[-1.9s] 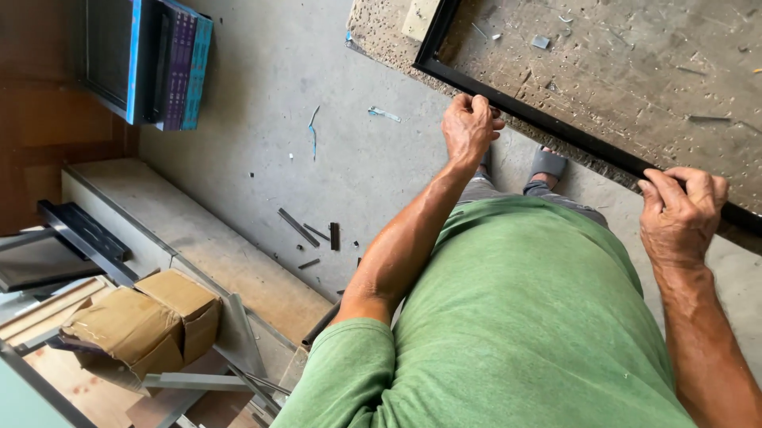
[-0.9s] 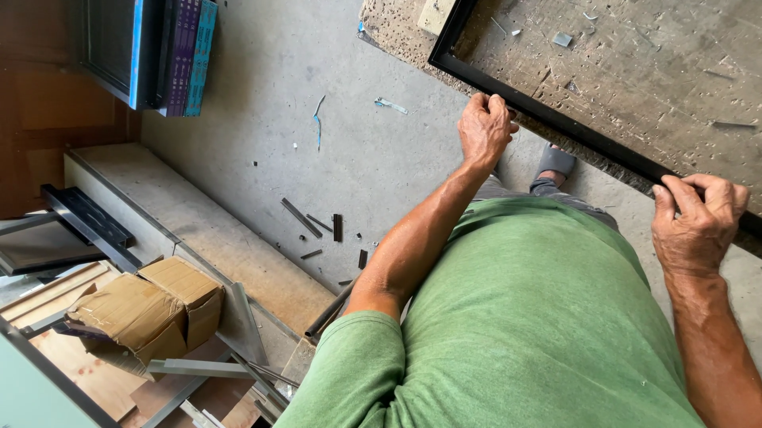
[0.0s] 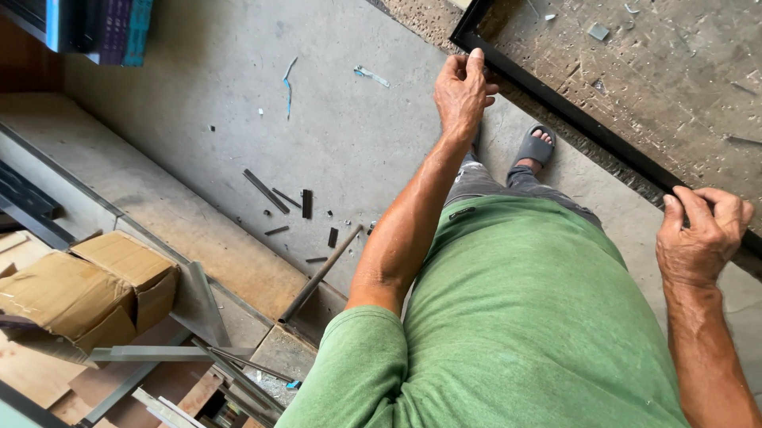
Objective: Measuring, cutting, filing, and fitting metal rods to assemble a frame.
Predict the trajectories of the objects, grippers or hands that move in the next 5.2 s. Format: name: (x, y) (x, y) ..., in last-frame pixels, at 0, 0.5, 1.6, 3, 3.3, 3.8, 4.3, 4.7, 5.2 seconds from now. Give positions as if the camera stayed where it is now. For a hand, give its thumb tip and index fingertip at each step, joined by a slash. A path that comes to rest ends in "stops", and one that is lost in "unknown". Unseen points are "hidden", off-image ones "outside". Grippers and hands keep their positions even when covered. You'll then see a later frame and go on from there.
thin black metal rod: (601, 140) (590, 131) (585, 130) (556, 108) (563, 110) (562, 106) (567, 111) (585, 127) (642, 148)
left hand: (477, 53)/(479, 70) (473, 50)/(473, 65) (464, 53)/(456, 38) (463, 55)/(448, 44) (471, 62)/(450, 51) (465, 53)/(450, 47) (462, 46)/(447, 34) (509, 83)/(491, 51) (610, 114)/(613, 115)
right hand: (674, 195)/(675, 189) (675, 197)/(680, 189) (677, 200)/(682, 195) (656, 181)/(679, 178) (662, 181)/(683, 182) (663, 180)/(686, 184) (656, 173)/(665, 174) (659, 170)/(668, 171) (651, 166)/(672, 172)

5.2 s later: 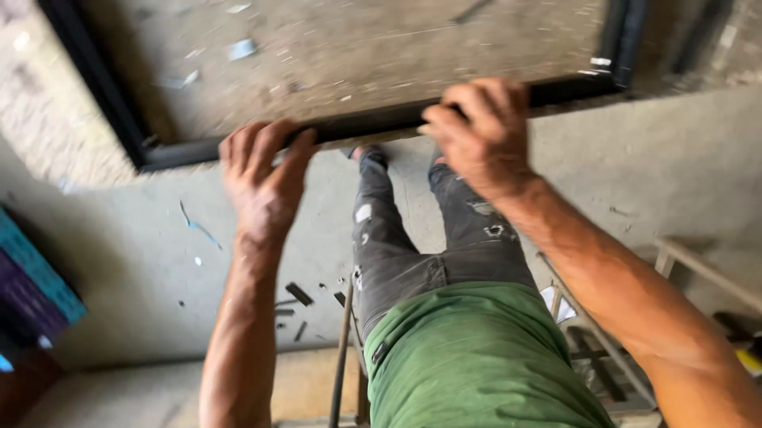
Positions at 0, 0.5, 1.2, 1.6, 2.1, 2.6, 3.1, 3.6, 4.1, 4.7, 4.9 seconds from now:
thin black metal rod: (381, 126) (440, 120) (510, 104) (505, 107) (496, 108) (497, 107) (474, 115) (557, 126) (664, 280) outside outside
left hand: (313, 133)/(313, 134) (345, 139)/(331, 136) (347, 138)/(330, 134) (350, 139)/(333, 135) (348, 138)/(328, 134) (348, 140)/(326, 135) (566, 127)/(579, 95) (650, 123)/(655, 115) outside outside outside
right hand: (420, 121)/(434, 117) (484, 114)/(484, 114) (638, 93)/(642, 89) (638, 90)/(637, 88) (627, 94)/(630, 95) (628, 93)/(631, 93) (633, 90)/(638, 90) (678, 133)/(681, 127) outside outside outside

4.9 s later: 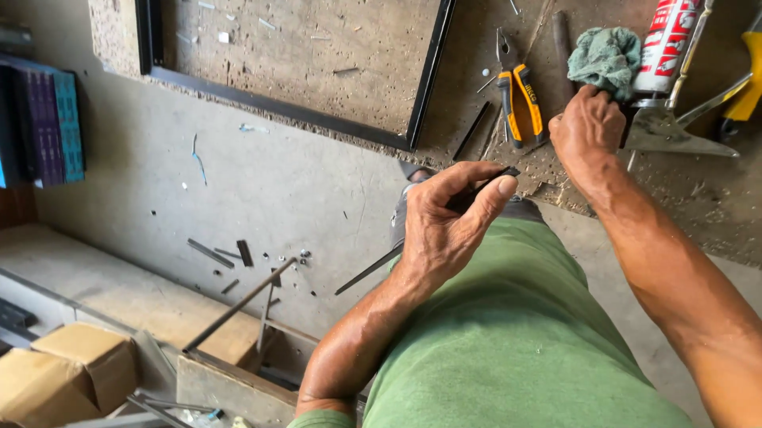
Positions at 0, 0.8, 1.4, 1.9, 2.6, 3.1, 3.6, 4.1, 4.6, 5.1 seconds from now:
thin black metal rod: (399, 250) (463, 178) (473, 186) (431, 185) (450, 182) (450, 189) (420, 186) (436, 190) (454, 216) (446, 200)
flat metal file: (563, 59) (563, 91) (505, 181) (553, 183) (529, 184) (509, 189) (549, 186) (535, 202) (484, 201) (499, 189)
left hand: (509, 183)/(507, 181) (455, 195)/(485, 165) (465, 200)/(480, 179) (424, 199)/(442, 188) (446, 202)/(458, 171) (445, 204)/(463, 186) (416, 200)/(434, 182) (430, 203)/(449, 186) (441, 211)/(458, 207) (443, 211)/(453, 186)
right hand: (562, 118)/(588, 98) (564, 132)/(563, 135) (558, 231)/(536, 193) (603, 224)/(589, 192) (568, 211)/(566, 180) (563, 231)/(543, 196) (586, 225)/(570, 199) (575, 236)/(562, 207) (545, 226)/(529, 197) (545, 212)/(535, 185)

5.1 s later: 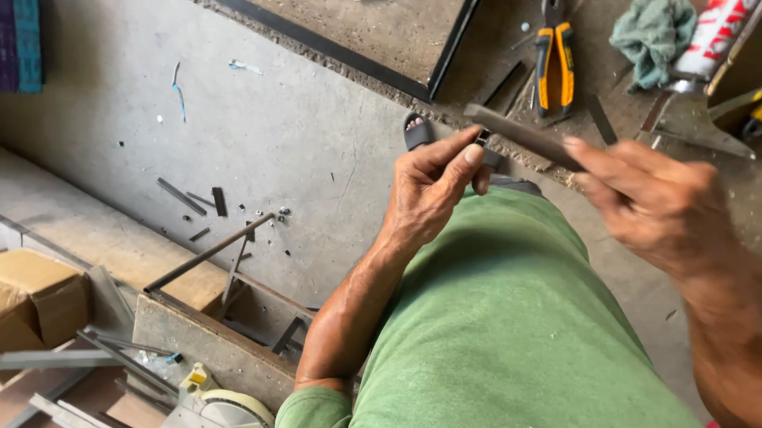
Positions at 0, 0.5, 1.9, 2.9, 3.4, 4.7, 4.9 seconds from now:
thin black metal rod: (482, 138) (481, 137) (501, 113) (518, 119) (515, 117) (400, 231) (392, 223)
flat metal file: (533, 140) (598, 124) (517, 56) (526, 136) (537, 139) (582, 91) (567, 124)
left hand: (478, 150)/(492, 125) (476, 149)/(497, 129) (494, 131)/(516, 99) (509, 135)/(531, 106) (508, 140)/(530, 113) (536, 167)/(542, 131) (530, 157)/(530, 130)
right hand: (578, 172)/(575, 140) (627, 162)/(633, 123) (567, 129)/(561, 67) (594, 183)/(572, 143) (608, 181)/(583, 144) (629, 143)/(616, 106) (621, 183)/(611, 140)

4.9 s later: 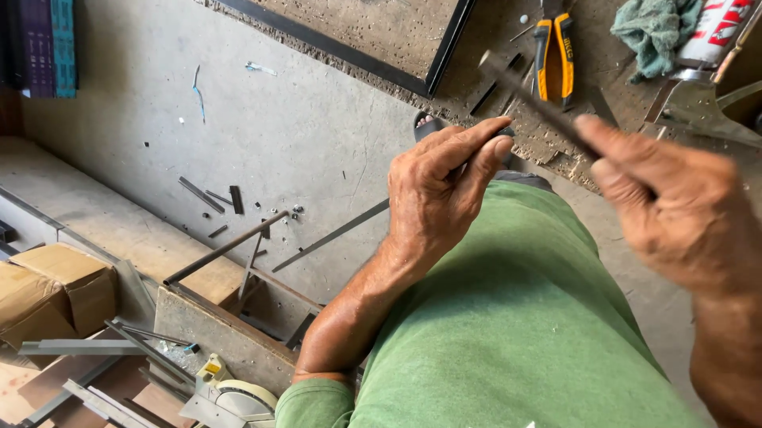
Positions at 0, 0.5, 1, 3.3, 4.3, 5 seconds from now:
thin black metal rod: (375, 210) (351, 206) (407, 119) (339, 100) (315, 47) (322, 53)
flat metal file: (550, 115) (606, 99) (636, 37) hidden hidden hidden
left hand: (506, 146)/(507, 120) (453, 113)/(447, 131) (394, 119)/(421, 121) (233, 73)/(242, 75) outside (206, 5)/(221, 4)
right hand: (603, 174)/(593, 131) (625, 149)/(625, 113) (623, 81)/(652, 45) unknown

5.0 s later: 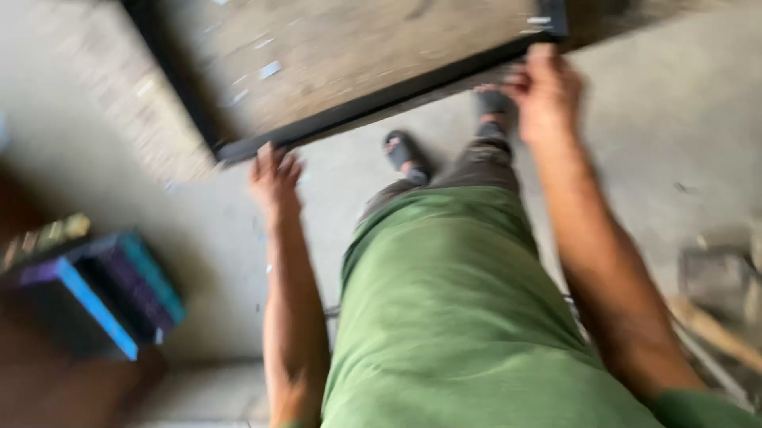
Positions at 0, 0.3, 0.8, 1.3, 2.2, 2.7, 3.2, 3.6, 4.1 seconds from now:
thin black metal rod: (387, 107) (385, 103) (383, 98) (377, 101) (378, 101) (372, 103) (373, 100) (372, 104) (378, 99)
left hand: (258, 159)/(266, 148) (261, 151)/(275, 154) (249, 158)/(271, 159) (244, 161)/(269, 164) (228, 168)/(248, 168) (221, 171)/(213, 168) (222, 170)/(215, 166) (227, 166)/(219, 164) (220, 176)/(209, 176)
right hand: (537, 44)/(531, 54) (553, 44)/(549, 44) (571, 42)/(565, 38) (574, 43)/(565, 38) (576, 44)/(568, 41) (579, 45)/(569, 41) (579, 43)/(572, 39) (573, 49)/(563, 45) (541, 52)/(534, 56)

